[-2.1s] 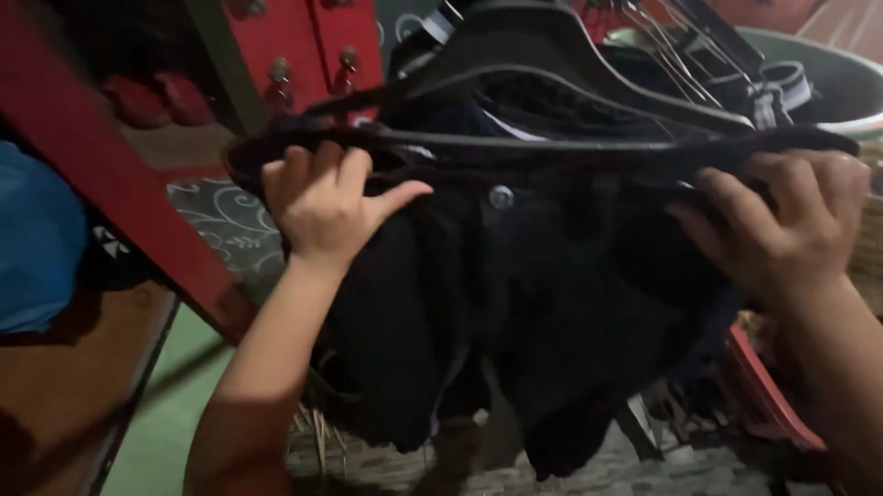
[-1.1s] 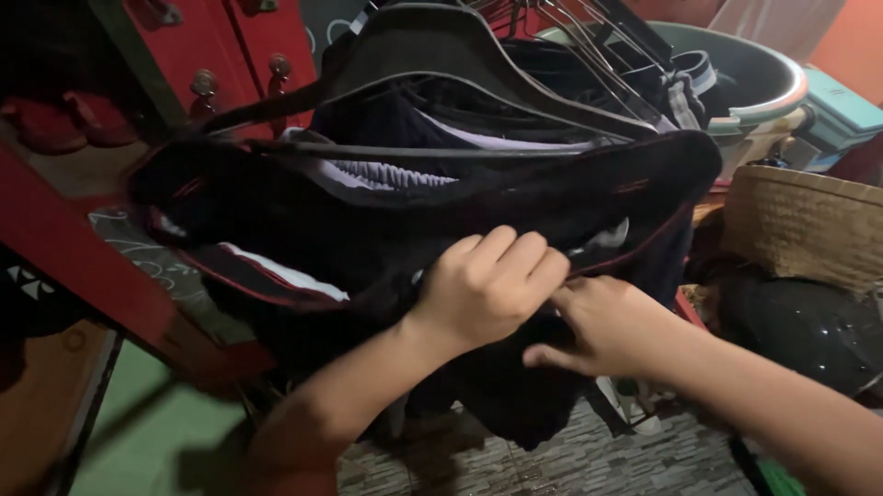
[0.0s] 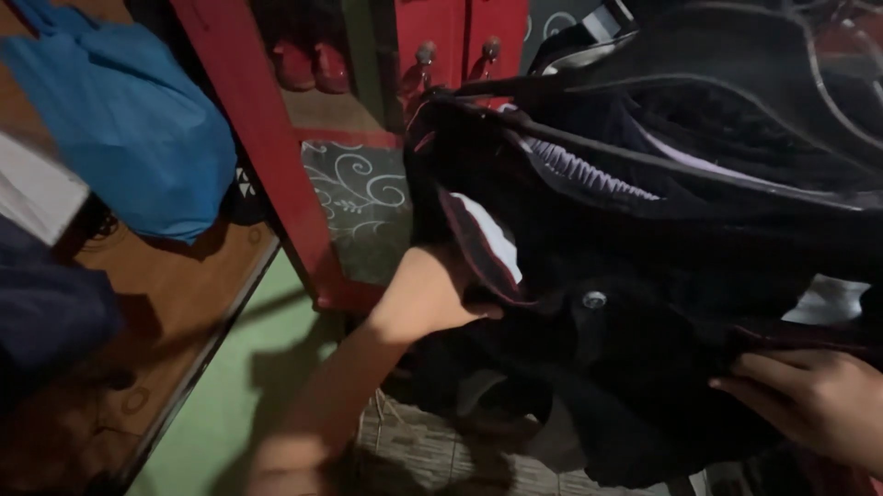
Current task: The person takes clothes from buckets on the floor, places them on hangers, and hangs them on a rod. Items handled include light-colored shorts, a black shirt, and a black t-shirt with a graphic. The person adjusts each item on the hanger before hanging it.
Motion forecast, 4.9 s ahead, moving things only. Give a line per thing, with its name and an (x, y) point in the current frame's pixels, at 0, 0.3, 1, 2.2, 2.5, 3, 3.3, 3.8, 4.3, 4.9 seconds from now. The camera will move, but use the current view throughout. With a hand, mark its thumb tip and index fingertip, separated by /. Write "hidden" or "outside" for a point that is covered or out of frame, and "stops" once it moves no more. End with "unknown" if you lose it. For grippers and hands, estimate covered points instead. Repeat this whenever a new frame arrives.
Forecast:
black buttoned trousers: (621, 331) (624, 310) (621, 284) (574, 267) stops
left hand: (484, 297)/(473, 246) (498, 262)/(474, 250) (595, 182)/(580, 28) outside outside outside outside outside outside outside
right hand: (730, 388)/(740, 377) (726, 369)/(735, 362) (811, 198)/outside outside/(600, 453) outside outside outside outside outside outside

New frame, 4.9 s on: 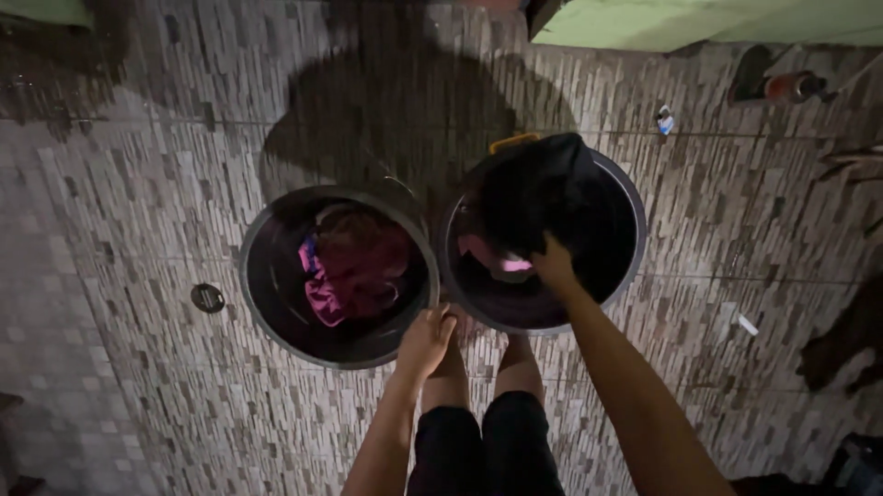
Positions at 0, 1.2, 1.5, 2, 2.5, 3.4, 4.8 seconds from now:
black t-shirt with white graphic: (531, 196) (578, 286) (675, 328) hidden hidden hidden outside
left hand: (455, 321)/(449, 308) (533, 302)/(502, 272) (595, 369)/(588, 322) (636, 373)/(668, 333) outside outside outside
right hand: (535, 257)/(544, 233) (584, 338)/(593, 320) (655, 321)/(637, 285) (821, 416)/(845, 409) outside unknown

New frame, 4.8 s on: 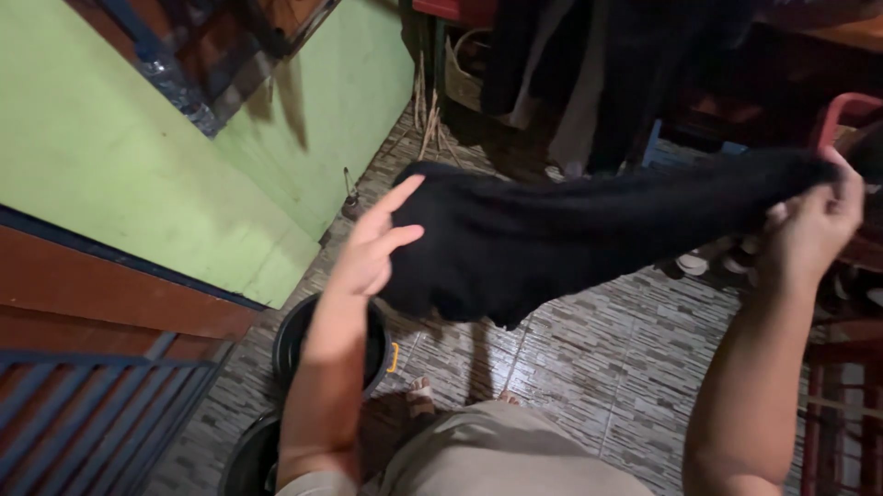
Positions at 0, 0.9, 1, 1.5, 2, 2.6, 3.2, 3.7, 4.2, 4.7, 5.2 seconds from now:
black t-shirt with white graphic: (552, 241) (521, 273) (521, 276) (538, 326) (497, 326) (483, 307) (509, 302) (492, 313) (518, 280) (519, 222) (507, 266)
left hand: (416, 237)/(420, 184) (472, 270)/(453, 196) (486, 278)/(444, 197) (526, 281)/(541, 275) (527, 308)/(507, 282) (457, 276)/(436, 268) (427, 267)/(438, 271) (445, 330)/(444, 329) (451, 335)/(447, 321) (457, 311)/(460, 294) (450, 227)/(447, 223)
right hand: (806, 178)/(816, 155) (636, 293)/(626, 224) (615, 320)/(640, 225) (590, 268)/(579, 255) (554, 313)/(556, 325) (599, 304)/(587, 284) (591, 263)/(589, 250) (562, 347)/(560, 347) (555, 353)/(558, 351) (607, 299)/(623, 297) (611, 235)/(590, 227)

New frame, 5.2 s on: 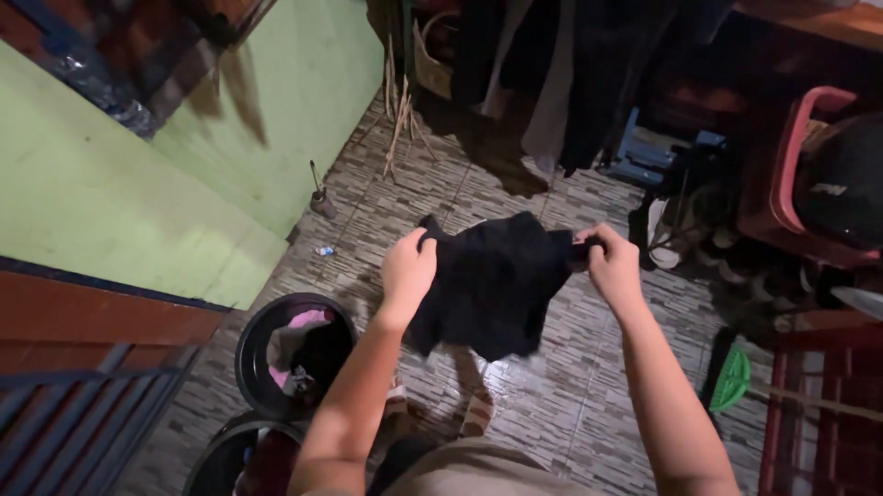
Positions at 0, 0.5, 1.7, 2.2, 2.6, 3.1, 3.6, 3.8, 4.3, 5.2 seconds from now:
black t-shirt with white graphic: (490, 282) (472, 224) (280, 196) (281, 201) (266, 198) (245, 186) (216, 182) (220, 182) (227, 187) (264, 209)
thin wire hanger: hidden hidden hidden hidden hidden hidden outside outside hidden (365, 212)
left hand: (431, 243)/(429, 237) (386, 203)/(388, 186) (257, 187)/(255, 177) (264, 206)/(265, 194) (249, 200)/(249, 189) (226, 185)/(227, 173) (197, 180)/(208, 170) (200, 182)/(210, 174) (204, 185)/(214, 172) (259, 156)/(282, 140)
right hand: (598, 253)/(577, 244) (566, 178)/(539, 157) outside outside outside outside outside outside outside (381, 226)/(385, 161)

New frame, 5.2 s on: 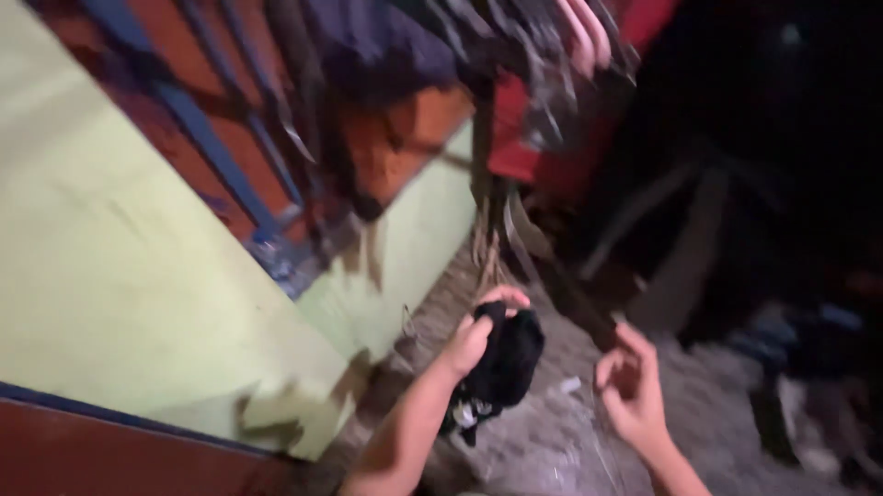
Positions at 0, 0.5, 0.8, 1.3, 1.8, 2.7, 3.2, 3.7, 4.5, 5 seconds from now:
black t-shirt with white graphic: (499, 365) (617, 420) (664, 457) outside outside (767, 447) (767, 466) (777, 478) (810, 433) (758, 328)
thin wire hanger: (607, 379) (781, 410) outside outside (865, 492) outside outside outside outside (837, 212)
left hand: (499, 314)/(520, 301) (644, 381)/(648, 365) (709, 392)/(705, 389) (764, 432)/(742, 415) (786, 454)/(761, 445) (706, 349)/(684, 341) (790, 428)/(742, 381) (749, 407)/(750, 390) (849, 338)/(825, 333) (769, 198)/(767, 203)
right hand: (605, 388)/(620, 327) (821, 435)/(793, 436) outside outside outside outside outside outside outside outside

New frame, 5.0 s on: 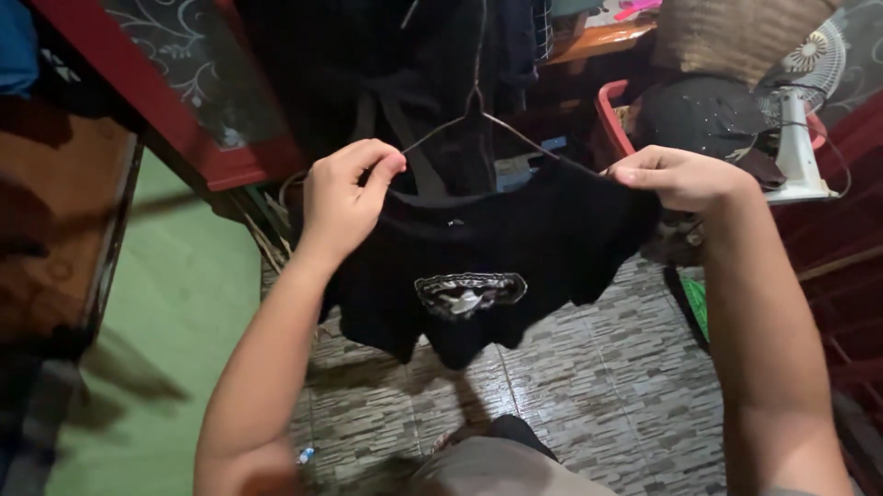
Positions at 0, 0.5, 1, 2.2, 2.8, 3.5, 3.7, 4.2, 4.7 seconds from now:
black t-shirt with white graphic: (476, 276) (475, 234) (474, 185) (404, 82) (347, 13) outside outside (373, 6) (368, 64)
thin wire hanger: (479, 127) (476, 105) (421, 117) (324, 24) outside outside stops
left hand: (397, 162)/(402, 164) (404, 95)/(409, 108) (434, 45)/(416, 91) outside/(306, 3) outside outside outside outside (254, 82)/(273, 103)
right hand: (620, 179)/(616, 205) (587, 178)/(580, 196) (510, 135)/(514, 160) (541, 76)/(551, 72) outside outside outside (590, 5)/outside (517, 107)/(534, 94)

